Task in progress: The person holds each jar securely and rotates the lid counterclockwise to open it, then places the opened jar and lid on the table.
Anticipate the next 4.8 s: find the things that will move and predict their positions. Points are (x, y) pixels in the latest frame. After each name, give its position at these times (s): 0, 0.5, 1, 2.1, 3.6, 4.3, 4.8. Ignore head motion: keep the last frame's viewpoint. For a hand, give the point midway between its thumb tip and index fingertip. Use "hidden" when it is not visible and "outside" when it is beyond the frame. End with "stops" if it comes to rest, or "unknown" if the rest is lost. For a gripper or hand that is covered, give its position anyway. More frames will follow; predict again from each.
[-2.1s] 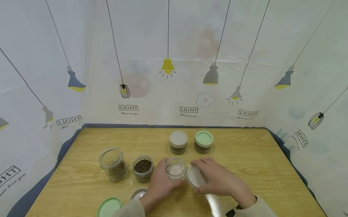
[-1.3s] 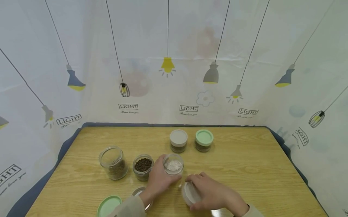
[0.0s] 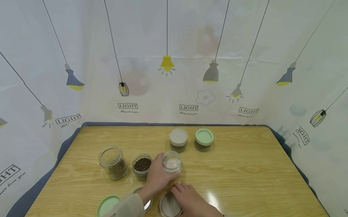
left hand: (173, 160) (174, 162) (173, 165) (179, 144) (176, 140) stops
right hand: (169, 200) (186, 188) (193, 181) (195, 179) (197, 178) stops

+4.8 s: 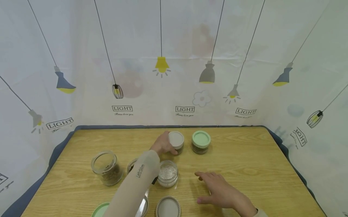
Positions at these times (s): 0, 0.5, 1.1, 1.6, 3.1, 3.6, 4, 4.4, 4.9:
glass jar of dark beans: (178, 149) (178, 149) (178, 148) (176, 140) (194, 167) (198, 173) (195, 173) stops
grey jar lid: (176, 139) (176, 139) (175, 137) (175, 131) (194, 158) (200, 166) (199, 167) (198, 169) (198, 170)
left hand: (174, 142) (175, 141) (175, 140) (176, 134) (195, 158) (201, 165) (201, 167) (201, 168) (201, 170)
right hand: (195, 182) (194, 182) (195, 182) (194, 182) (207, 166) (199, 157) (193, 162) (193, 165) (193, 167)

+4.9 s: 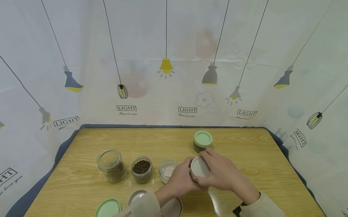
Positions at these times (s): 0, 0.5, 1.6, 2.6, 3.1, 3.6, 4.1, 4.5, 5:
right hand: (195, 165) (194, 165) (196, 165) (194, 166) (194, 172) (193, 163) (194, 167) (192, 169) (193, 162)

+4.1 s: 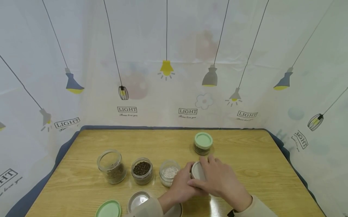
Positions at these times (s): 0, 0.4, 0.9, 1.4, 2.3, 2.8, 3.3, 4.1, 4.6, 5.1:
glass jar of dark beans: (196, 177) (195, 179) (197, 178) (196, 178) (198, 181) (200, 180) (203, 176) (200, 165) (198, 162) (198, 162)
grey jar lid: (199, 172) (198, 175) (199, 171) (198, 172) (201, 172) (204, 169) (220, 164) (222, 177) (212, 198) (199, 205)
left hand: (203, 173) (202, 171) (202, 172) (202, 172) (203, 173) (205, 173) (205, 172) (201, 162) stops
right hand: (194, 169) (192, 170) (194, 164) (195, 169) (196, 168) (198, 164) (211, 160) (215, 173) (208, 191) (195, 200)

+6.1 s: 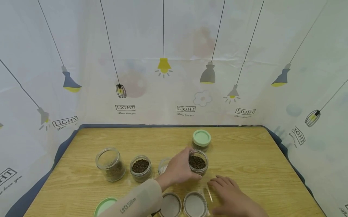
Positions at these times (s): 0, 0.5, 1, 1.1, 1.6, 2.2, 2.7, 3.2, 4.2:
glass jar of dark beans: (197, 163) (200, 167) (200, 170) (199, 170) (198, 171) (196, 172) stops
left hand: (197, 161) (199, 164) (198, 167) (197, 168) (196, 166) (198, 154) (190, 142) (193, 138) (198, 139)
right hand: (206, 192) (218, 181) (217, 179) (218, 179) (217, 179) (217, 177) (214, 174) (216, 173) (217, 171)

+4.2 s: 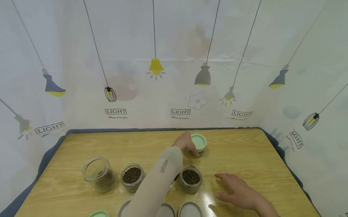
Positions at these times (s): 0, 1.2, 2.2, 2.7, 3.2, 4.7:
glass jar with green lid: (198, 150) (197, 148) (197, 143) (201, 154) (208, 163) (211, 167)
mint green jar lid: (198, 142) (197, 140) (197, 134) (201, 146) (208, 154) (214, 162)
left hand: (193, 144) (195, 143) (196, 137) (201, 148) (208, 155) (216, 160)

